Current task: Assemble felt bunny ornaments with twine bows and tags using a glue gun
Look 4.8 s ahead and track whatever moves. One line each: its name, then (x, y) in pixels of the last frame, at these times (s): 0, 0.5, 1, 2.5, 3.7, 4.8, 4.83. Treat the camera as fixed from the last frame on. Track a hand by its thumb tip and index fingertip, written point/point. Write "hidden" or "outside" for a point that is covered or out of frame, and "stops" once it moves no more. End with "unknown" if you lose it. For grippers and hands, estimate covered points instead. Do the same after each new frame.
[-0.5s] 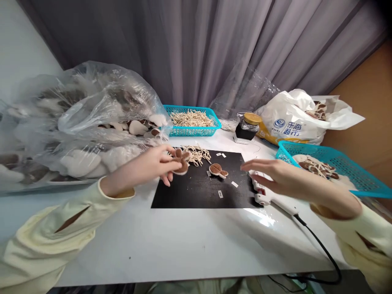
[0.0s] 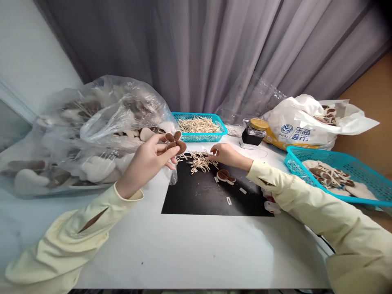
brown felt bunny: (175, 144) (190, 162) (223, 192) (227, 199) (229, 198) (219, 191) (219, 191)
twine bow: (210, 158) (231, 158) (230, 193) (227, 195) (228, 194) (217, 186) (217, 186)
left hand: (182, 148)/(177, 142) (196, 166)/(194, 161) (228, 198)/(228, 194) (222, 194)/(221, 209) (224, 198)/(225, 200) (220, 192)/(222, 195) (219, 191)/(222, 194)
right hand: (210, 156)/(212, 157) (232, 158)/(232, 160) (238, 196)/(236, 194) (236, 195)/(237, 196) (234, 191)/(236, 186) (252, 177)/(245, 187) (252, 177)/(244, 186)

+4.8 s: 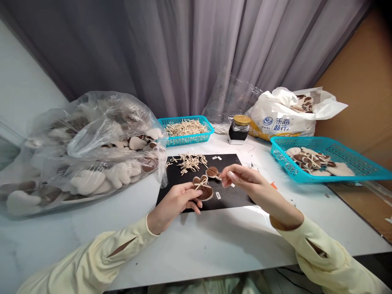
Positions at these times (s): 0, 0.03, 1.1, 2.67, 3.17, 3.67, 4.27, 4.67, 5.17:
brown felt bunny: (203, 189) (203, 189) (197, 186) (190, 193) stops
twine bow: (201, 185) (201, 185) (196, 180) (192, 188) stops
left hand: (204, 190)/(208, 193) (204, 189)/(208, 192) (197, 185)/(200, 184) unknown
right hand: (228, 173)/(223, 183) (228, 172)/(223, 182) (236, 191)/(237, 197) (241, 210)/(246, 234) (229, 217)/(231, 240) (229, 212)/(229, 234) (235, 203)/(222, 204) (226, 222)/(219, 218) (242, 225)/(229, 218)

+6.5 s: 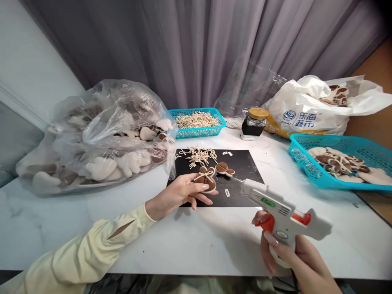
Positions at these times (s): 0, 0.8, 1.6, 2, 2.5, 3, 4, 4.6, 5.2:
white hot glue gun: (282, 217) (263, 216) (263, 215) (264, 215) (301, 187) (270, 189) (269, 172) stops
small white tag: (242, 182) (242, 182) (242, 182) (242, 182) (242, 182) (242, 182) (239, 181) (232, 182) (231, 183)
left hand: (209, 185)/(213, 184) (214, 189)/(218, 190) (212, 187)/(217, 188) (211, 186)/(214, 191) (208, 184)/(213, 186) (208, 185)/(215, 187) (209, 185)/(215, 188) (213, 184)/(220, 184) (215, 186)/(223, 182)
right hand: (269, 234)/(264, 252) (256, 234)/(250, 248) (256, 233)/(264, 258) (255, 232)/(255, 250) (292, 205)/(289, 196) (283, 203)/(284, 183) (245, 181)/(242, 186) (235, 184)/(231, 186) (233, 183)/(234, 185)

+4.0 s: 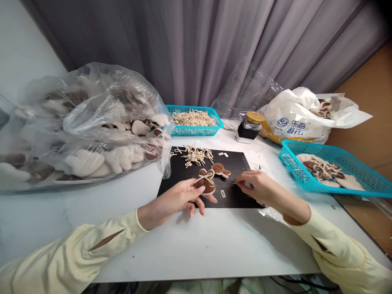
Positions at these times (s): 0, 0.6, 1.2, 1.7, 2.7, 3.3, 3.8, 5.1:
brown felt bunny: (206, 182) (209, 179) (212, 180) (213, 180) (214, 179) (216, 180) (216, 179) (222, 186)
twine bow: (206, 177) (209, 175) (212, 175) (213, 174) (214, 175) (216, 176) (216, 175) (222, 182)
left hand: (208, 186)/(213, 188) (212, 185)/(218, 184) (214, 186)/(221, 183) (214, 185)/(224, 181) (217, 187)/(222, 183) (219, 188)/(224, 183) (218, 187)/(223, 184) (224, 190)/(229, 185)
right hand: (240, 183)/(237, 188) (234, 185)/(229, 187) (231, 184)/(231, 186) (230, 185)/(226, 190) (228, 184)/(233, 189) (228, 182)/(233, 183) (229, 182)/(231, 182) (229, 194)/(230, 179)

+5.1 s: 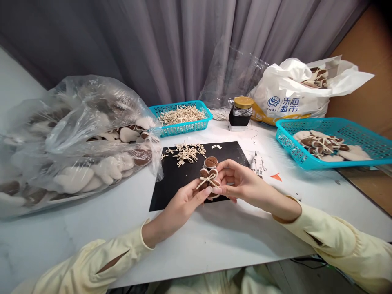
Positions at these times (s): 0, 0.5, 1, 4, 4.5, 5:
white hot glue gun: (258, 167) (258, 167) (258, 167) (258, 167) (264, 180) (288, 203)
brown felt bunny: (211, 163) (211, 163) (211, 163) (216, 169) (219, 160) (195, 182)
left hand: (212, 188)/(219, 180) (210, 187)/(217, 182) (210, 186)/(217, 188) (210, 174)/(218, 168) (216, 164)/(216, 167) (201, 182)/(203, 184)
right hand: (214, 192)/(217, 175) (216, 189)/(217, 176) (217, 187)/(214, 173) (308, 206)/(294, 199) (274, 187)/(266, 174) (274, 211)/(253, 207)

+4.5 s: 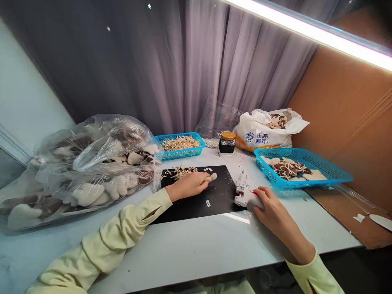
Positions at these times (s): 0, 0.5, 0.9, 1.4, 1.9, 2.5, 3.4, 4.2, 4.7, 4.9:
white hot glue gun: (246, 196) (250, 203) (244, 213) (246, 213) (246, 205) (232, 196) (242, 219) (235, 218) stops
brown felt bunny: (210, 178) (191, 192) (186, 198) (185, 193) (195, 200) (203, 217) (199, 200) stops
left hand: (209, 182)/(209, 185) (196, 194)/(198, 197) (191, 202)/(192, 205) (196, 197)/(188, 198) (205, 209)/(203, 201) (200, 215)/(213, 218) (205, 204)/(204, 204) stops
right hand: (257, 204)/(251, 193) (248, 215)/(235, 215) (244, 229)/(233, 235) (245, 229)/(231, 226) (243, 219)/(232, 218) (209, 221)/(213, 208) (229, 234)/(229, 234) (225, 232)/(224, 236) stops

